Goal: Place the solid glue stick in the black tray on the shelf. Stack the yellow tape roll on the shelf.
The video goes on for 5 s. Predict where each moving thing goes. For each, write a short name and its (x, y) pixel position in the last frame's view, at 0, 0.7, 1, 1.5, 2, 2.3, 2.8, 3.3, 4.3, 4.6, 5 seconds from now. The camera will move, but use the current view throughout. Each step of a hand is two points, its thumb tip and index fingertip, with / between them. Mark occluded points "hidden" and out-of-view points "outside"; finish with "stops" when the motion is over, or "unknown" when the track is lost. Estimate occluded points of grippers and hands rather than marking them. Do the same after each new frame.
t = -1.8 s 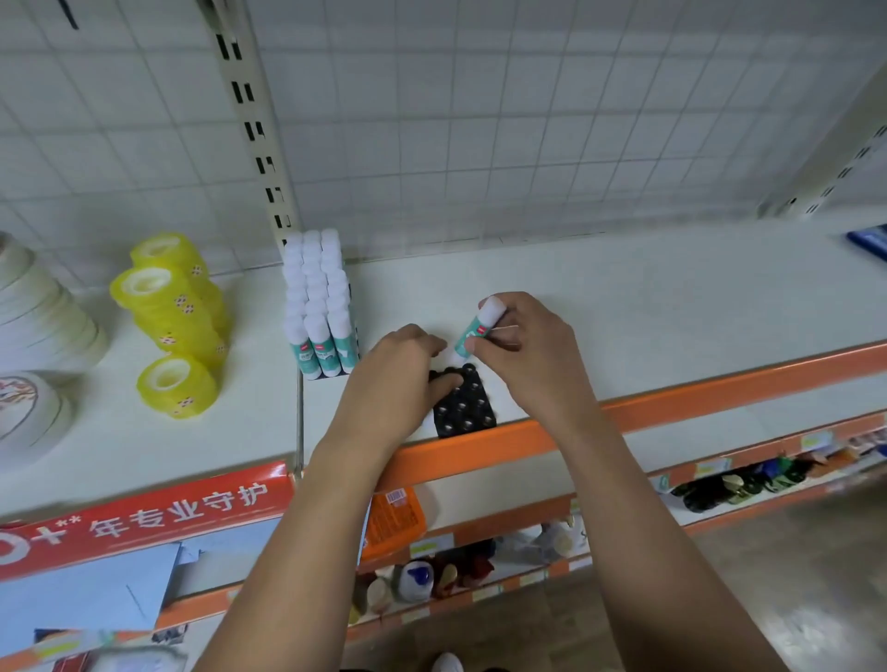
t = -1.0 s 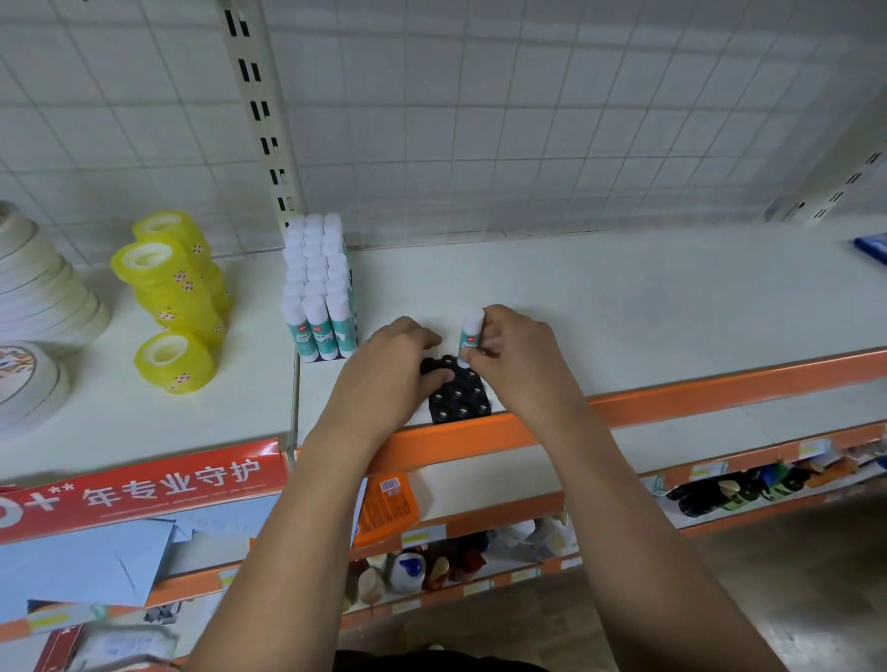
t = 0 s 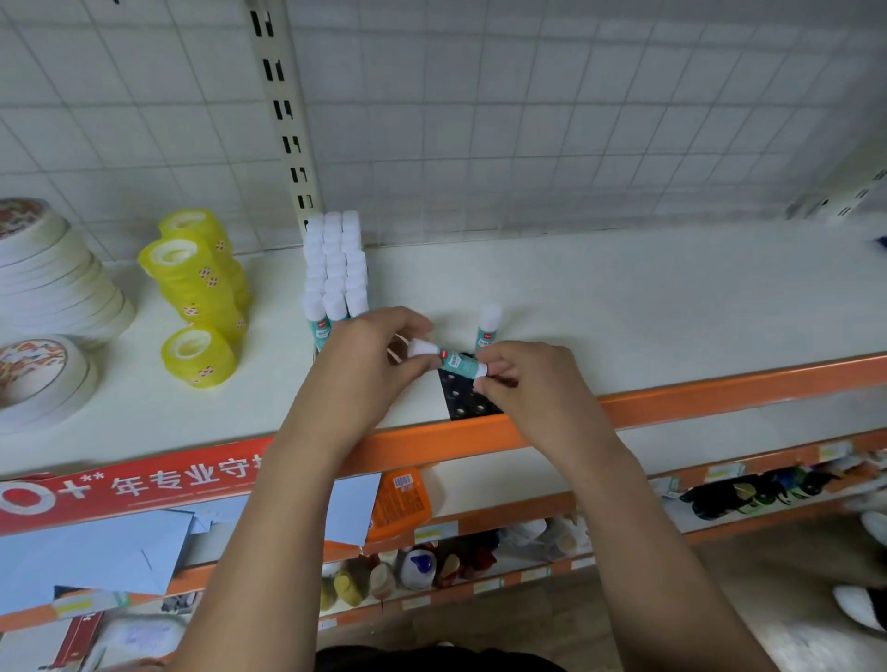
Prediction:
white and teal glue stick: (486, 330) (486, 330) (486, 330) (383, 344) (362, 341) stops
white and teal glue stick: (448, 360) (458, 328) (462, 335) (364, 348) (338, 341) stops
black plastic tray: (468, 391) (461, 386) (462, 389) (372, 402) (348, 402) (326, 406) (282, 413) stops
left hand: (437, 357)/(434, 329) (459, 322)/(462, 299) (462, 336)/(467, 311) (362, 357)/(363, 338) (333, 364)/(326, 355) (213, 384)/(210, 386) outside outside outside outside outside
right hand: (480, 381)/(472, 356) (482, 357)/(485, 355) (480, 356)/(480, 351) (392, 370)/(392, 365) (370, 366)/(385, 354) (233, 405)/(226, 386) outside outside outside outside outside

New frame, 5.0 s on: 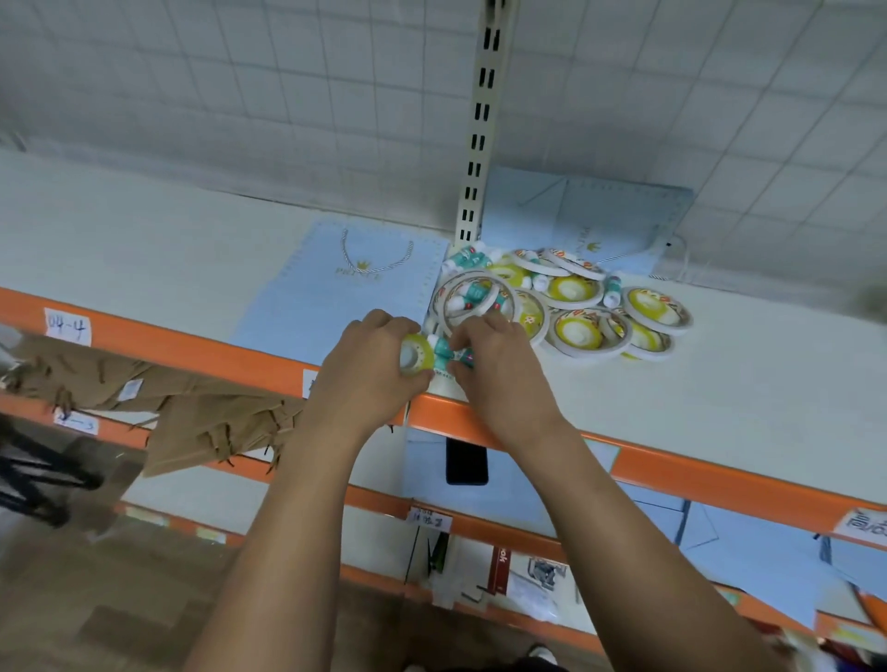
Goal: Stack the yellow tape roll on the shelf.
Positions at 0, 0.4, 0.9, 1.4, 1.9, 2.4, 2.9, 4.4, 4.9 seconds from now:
yellow tape roll: (413, 355) (435, 360) (442, 356) (468, 355) (592, 374) outside outside outside outside
white and teal glue stick: (448, 349) (474, 361) (487, 361) (530, 357) (679, 390) outside outside outside outside
left hand: (430, 370)/(418, 323) (455, 378)/(443, 334) (465, 370)/(452, 325) (488, 369)/(478, 323) (613, 393)/(612, 340) outside outside outside outside
right hand: (456, 363)/(456, 341) (466, 373)/(479, 347) (479, 373)/(485, 353) (522, 364)/(528, 360) (662, 396)/(682, 383) outside outside outside outside

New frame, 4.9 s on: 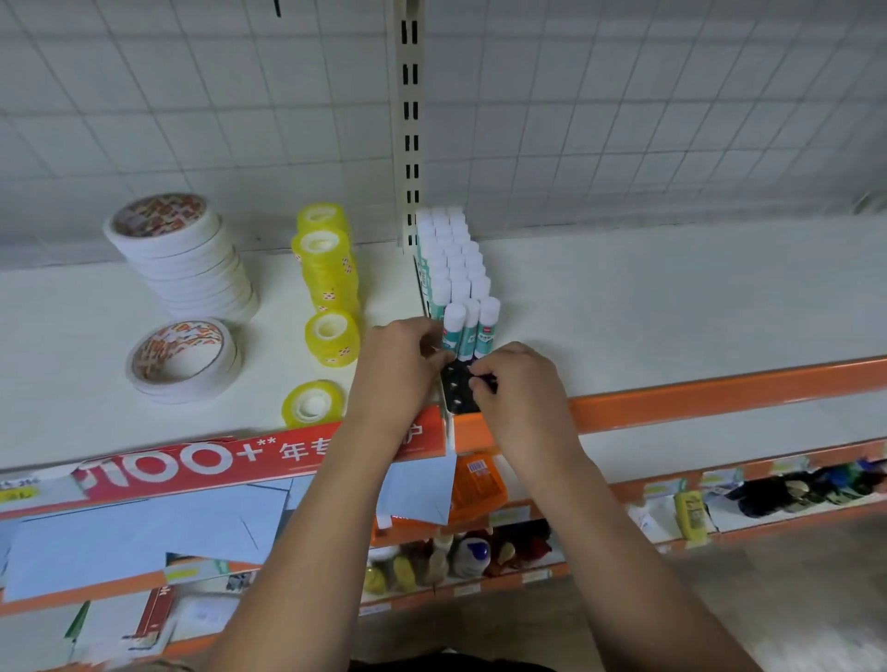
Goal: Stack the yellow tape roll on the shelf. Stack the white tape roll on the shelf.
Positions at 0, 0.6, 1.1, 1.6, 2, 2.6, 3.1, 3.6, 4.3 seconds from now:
yellow tape roll: (313, 406) (313, 406) (314, 401) (322, 402) (327, 394) (337, 318) (330, 324) (334, 324) (326, 325)
left hand: (450, 353)/(446, 342) (446, 351)/(438, 345) (310, 384)/(305, 368) (302, 388)/(299, 384) (298, 387)/(294, 396) (287, 341)/(289, 338) (307, 342)/(305, 316) (313, 345)/(308, 324) outside
right hand: (479, 374)/(470, 364) (483, 374)/(475, 378) (356, 385)/(352, 377) (316, 396)/(325, 379) (286, 414)/(325, 378) (309, 331)/(334, 296) (308, 353)/(335, 309) (323, 356)/(338, 317) outside

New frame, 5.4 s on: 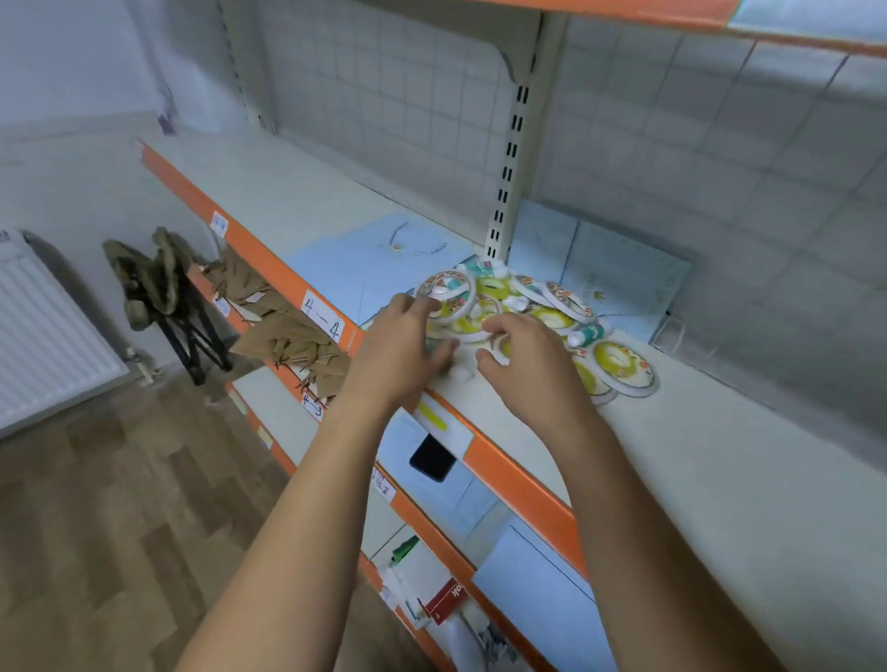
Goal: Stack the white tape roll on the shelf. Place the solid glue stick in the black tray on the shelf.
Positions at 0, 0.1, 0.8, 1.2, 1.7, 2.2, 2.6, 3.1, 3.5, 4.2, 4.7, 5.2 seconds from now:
white tape roll: (445, 291) (445, 291) (427, 262) (401, 258) (443, 265) (669, 421) outside outside outside outside outside outside
white tape roll: (449, 298) (449, 298) (449, 298) (439, 292) (495, 292) (737, 487) outside outside outside outside outside outside
left hand: (454, 338)/(436, 301) (461, 327)/(439, 289) (440, 282)/(441, 237) (412, 276)/(412, 236) (449, 291)/(460, 243) (673, 467)/(717, 394) outside outside outside outside outside (793, 554)/(774, 514)
right hand: (482, 351)/(484, 326) (481, 345)/(487, 318) (431, 311)/(475, 273) (403, 294)/(446, 267) (454, 299)/(498, 265) (676, 475)/(752, 450) outside outside outside outside outside (836, 566)/(833, 527)

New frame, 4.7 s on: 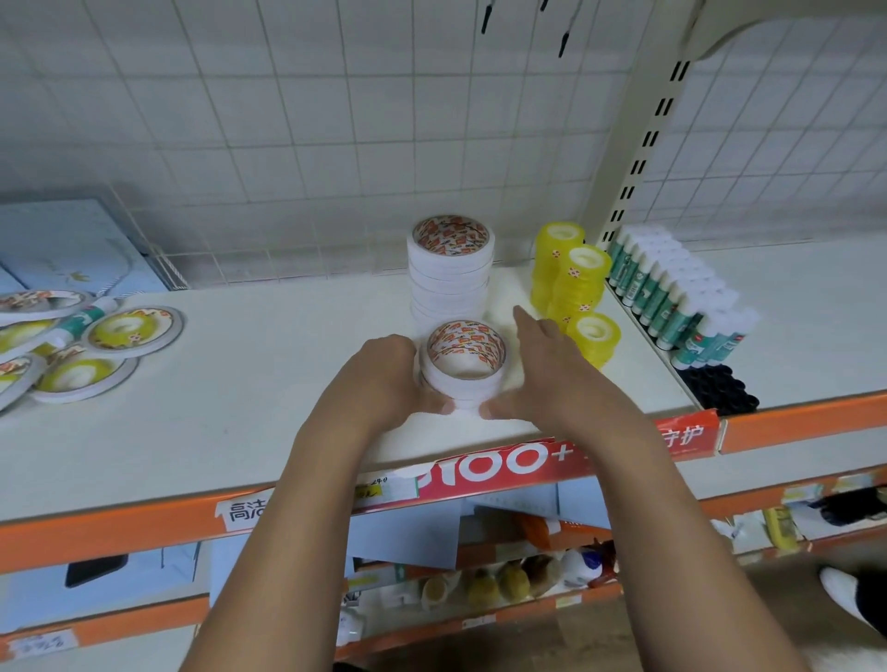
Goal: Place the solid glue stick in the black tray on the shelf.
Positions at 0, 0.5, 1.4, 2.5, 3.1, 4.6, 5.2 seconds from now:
white and teal glue stick: outside outside hidden outside (168, 413) (756, 380) (807, 357)
white and teal glue stick: outside outside outside outside (86, 386) (686, 389) (672, 385)
left hand: (456, 407)/(422, 367) (255, 391)/(245, 371) outside outside (100, 394)/(117, 373) (693, 392)/(698, 377) (729, 381)/(718, 374)
right hand: (477, 415)/(513, 312) (272, 378)/(269, 351) outside outside (178, 428)/(174, 398) (748, 394)/(733, 369) (758, 373)/(767, 335)

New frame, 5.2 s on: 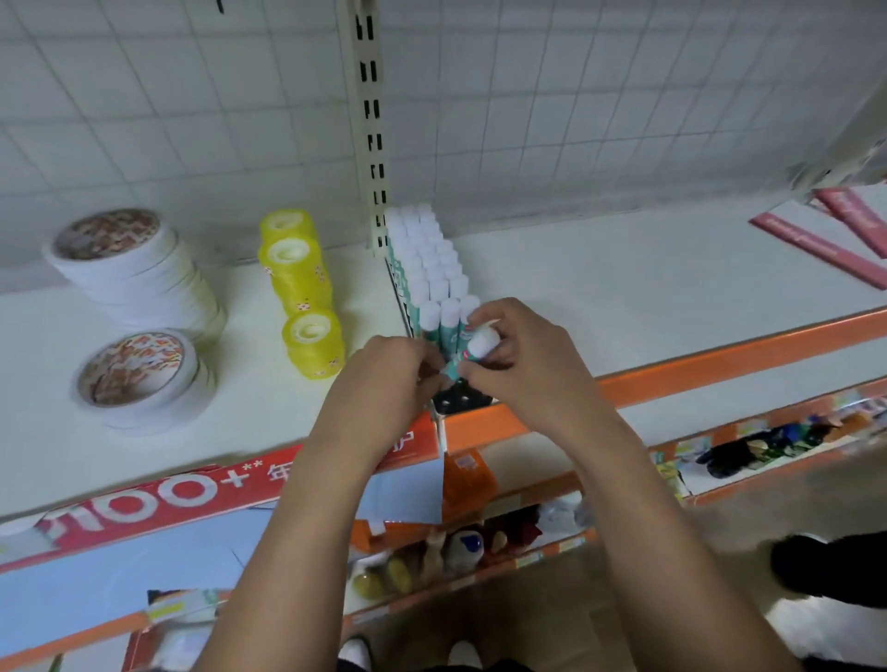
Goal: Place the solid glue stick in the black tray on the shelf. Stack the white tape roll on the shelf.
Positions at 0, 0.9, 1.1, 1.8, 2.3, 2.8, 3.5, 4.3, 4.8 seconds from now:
white and teal glue stick: (382, 386) (356, 382) (370, 380) (419, 372) (451, 346) (458, 347) (448, 333) hidden hidden
left hand: (446, 377)/(442, 369) (459, 383)/(458, 371) (416, 382)/(425, 365) (427, 368)/(440, 346) (449, 332)/(452, 322) (454, 335)/(452, 332) (336, 360)/(335, 349) outside outside
right hand: (458, 368)/(466, 326) (467, 347)/(474, 333) (471, 359)/(487, 333) (459, 380)/(451, 368) (468, 385)/(460, 385) (481, 383)/(477, 396) (367, 379)/(354, 383) outside outside

